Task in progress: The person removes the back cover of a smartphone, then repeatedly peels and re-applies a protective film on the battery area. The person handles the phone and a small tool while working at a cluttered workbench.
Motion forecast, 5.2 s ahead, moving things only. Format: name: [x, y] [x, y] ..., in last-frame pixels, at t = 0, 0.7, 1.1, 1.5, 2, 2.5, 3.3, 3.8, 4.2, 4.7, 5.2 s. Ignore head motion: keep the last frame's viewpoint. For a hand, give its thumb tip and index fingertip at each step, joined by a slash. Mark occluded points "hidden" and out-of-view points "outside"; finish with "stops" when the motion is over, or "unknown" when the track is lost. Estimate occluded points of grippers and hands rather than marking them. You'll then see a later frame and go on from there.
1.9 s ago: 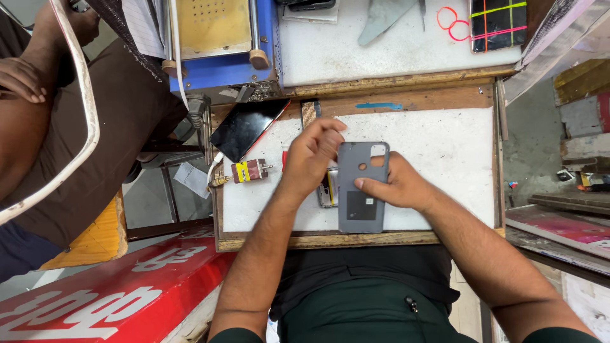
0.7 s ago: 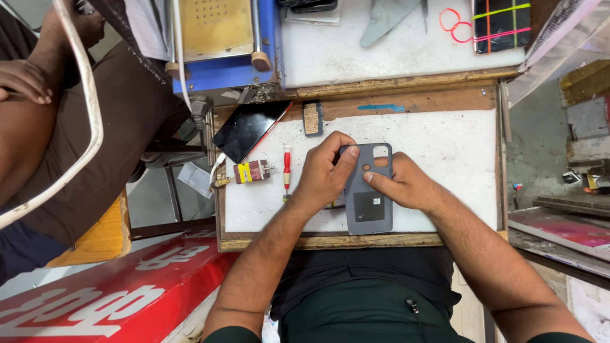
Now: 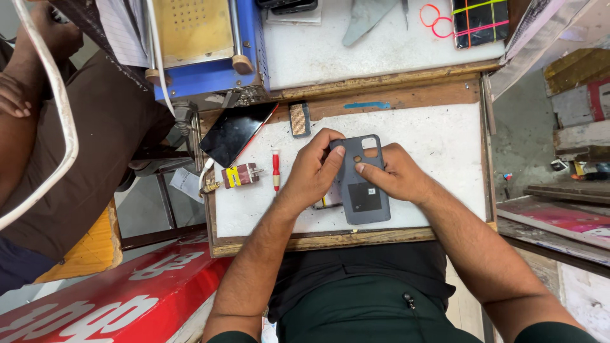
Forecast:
blue phone back cover with grey inside: [360, 180] [357, 182] [359, 176] [362, 174] [359, 185] [366, 174] [286, 162] [330, 142] [321, 133] stops
smartphone with exposed battery: [333, 193] [333, 193] [333, 193] [333, 193] [333, 193] [333, 193] [333, 193] [367, 187] [374, 177] [360, 136] [364, 134]
left hand: [344, 147]/[345, 148] [334, 136]/[341, 139] [342, 129]/[339, 130] [311, 121]/[313, 123] [348, 138]/[345, 130] [353, 192]/[364, 175] [311, 198]/[288, 169] [339, 171]/[328, 139] [366, 181]/[362, 163] [356, 145]/[354, 130] [361, 143]/[356, 125]
right hand: [360, 167]/[364, 175] [356, 170]/[360, 179] [357, 165]/[360, 171] [367, 159]/[368, 170] [357, 175]/[361, 182] [371, 172]/[371, 171] [373, 182]/[369, 149] [387, 208]/[377, 167] [400, 173]/[417, 126] [384, 169]/[373, 134] [385, 156]/[375, 134]

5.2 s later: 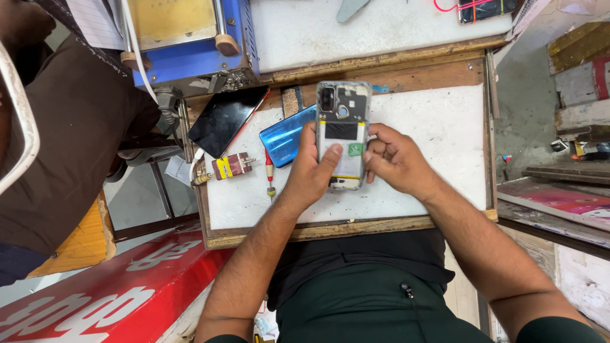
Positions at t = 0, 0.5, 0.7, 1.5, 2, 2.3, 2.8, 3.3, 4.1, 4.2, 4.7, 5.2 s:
smartphone with exposed battery: [342, 135] [337, 130] [331, 127] [338, 125] [335, 128] [332, 127] [316, 112] [315, 120] [317, 150] [308, 145] [321, 136] [315, 138]
left hand: [338, 145]/[334, 126] [334, 140]/[329, 122] [331, 138]/[324, 119] [337, 144]/[323, 123] [337, 146]/[321, 125] [334, 143]/[321, 125] [313, 128]/[302, 112] [322, 138]/[308, 111] [333, 175]/[308, 107] [336, 170]/[296, 105] [351, 169]/[303, 103] [342, 170]/[306, 103]
right hand: [364, 156]/[354, 134] [362, 151]/[352, 136] [362, 149]/[349, 132] [366, 150]/[353, 139] [365, 146]/[354, 142] [364, 147]/[355, 140] [361, 164]/[345, 127] [351, 165]/[347, 119] [344, 139]/[348, 74] [332, 152]/[328, 93] [350, 144]/[332, 112] [341, 152]/[326, 106]

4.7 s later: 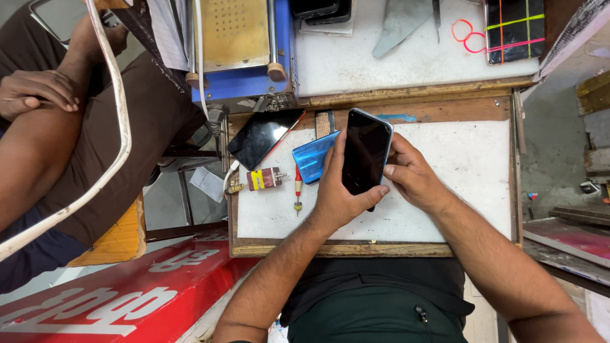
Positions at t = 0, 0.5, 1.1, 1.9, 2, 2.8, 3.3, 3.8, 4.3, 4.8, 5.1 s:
left hand: [386, 191]/[344, 128] [380, 191]/[347, 128] [386, 189]/[342, 129] [381, 184]/[341, 126] [380, 184]/[341, 126] [381, 184]/[340, 127] [382, 185]/[340, 127] [381, 184]/[339, 127] [382, 184]/[339, 127] [385, 184]/[339, 127] [361, 164]/[342, 125]
right hand: [386, 168]/[369, 138] [379, 174]/[365, 132] [382, 164]/[367, 145] [380, 163]/[366, 141] [379, 163]/[366, 140] [378, 164]/[365, 143] [379, 165]/[366, 144] [379, 164]/[365, 144] [379, 164]/[366, 143] [382, 161]/[365, 141] [394, 138]/[371, 126]

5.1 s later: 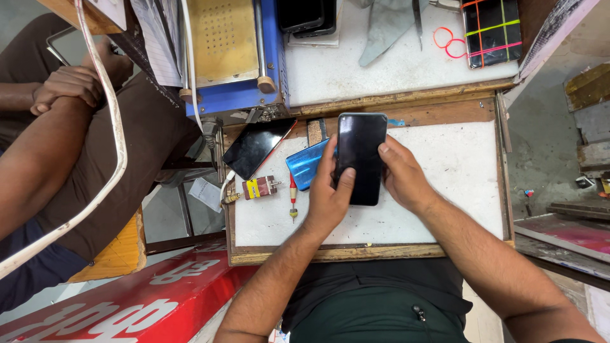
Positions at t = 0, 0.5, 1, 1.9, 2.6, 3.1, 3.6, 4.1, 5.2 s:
smartphone with exposed battery: [360, 159] [366, 157] [380, 177] [400, 195] [405, 193] [407, 197] [399, 194] [409, 179] [400, 196]
left hand: [355, 172]/[335, 136] [345, 166]/[344, 145] [343, 170]/[350, 179] [360, 171]/[358, 173] [359, 172]/[362, 166] [362, 177]/[361, 173] [354, 170]/[350, 168] [422, 275]/[409, 268] [363, 161]/[362, 154]
right hand: [384, 146]/[362, 136] [391, 142]/[367, 139] [387, 144]/[373, 127] [400, 161]/[350, 154] [401, 158]/[355, 150] [400, 165]/[352, 157] [379, 168]/[351, 149] [418, 148]/[373, 124] [395, 153]/[351, 147]

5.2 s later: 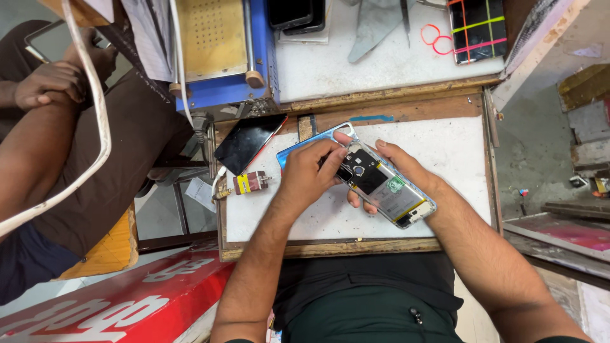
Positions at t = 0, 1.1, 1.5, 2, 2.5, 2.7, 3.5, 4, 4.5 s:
smartphone with exposed battery: [384, 184] [381, 123] [377, 126] [378, 124] [388, 132] [393, 141] [391, 142] [388, 144] [396, 135]
left hand: [346, 149]/[346, 143] [336, 164]/[336, 141] [322, 154]/[328, 138] [321, 148]/[329, 140] [335, 169]/[339, 154] [358, 181]/[361, 162] [361, 174]/[358, 176] [357, 175]/[356, 176] [362, 178]/[368, 164]
right hand: [378, 140]/[336, 137] [391, 130]/[386, 118] [386, 136]/[382, 124] [387, 135]/[384, 121] [398, 134]/[390, 118] [404, 136]/[393, 116] [403, 134]/[390, 117] [398, 136]/[387, 117] [410, 128]/[398, 113]

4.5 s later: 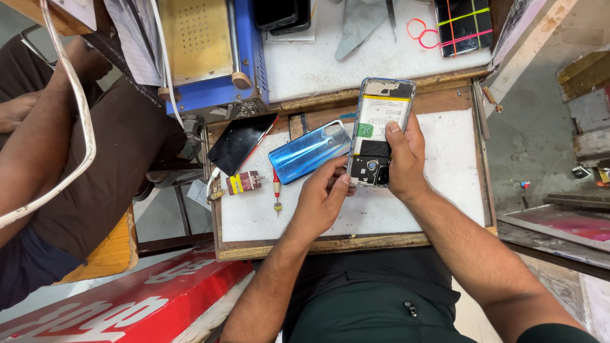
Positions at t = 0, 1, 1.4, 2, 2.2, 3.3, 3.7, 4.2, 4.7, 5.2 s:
smartphone with exposed battery: [380, 132] [377, 135] [384, 129] [388, 130] [391, 123] [369, 143] [364, 149] [369, 147] [364, 148] [362, 150]
left hand: [348, 175]/[354, 162] [347, 167]/[340, 183] [347, 184]/[349, 169] [355, 190]/[349, 191] [357, 204]/[345, 200] [345, 170]/[346, 160] [344, 172]/[349, 168] [349, 176]/[353, 167] [339, 154]/[335, 164] [334, 157]/[334, 165]
right hand: [392, 125]/[381, 110] [385, 131]/[378, 108] [399, 120]/[388, 102] [399, 128]/[397, 104] [406, 120]/[398, 100] [383, 134]/[369, 116] [378, 134]/[357, 124] [384, 134]/[364, 122] [373, 144]/[365, 125] [371, 144]/[362, 125]

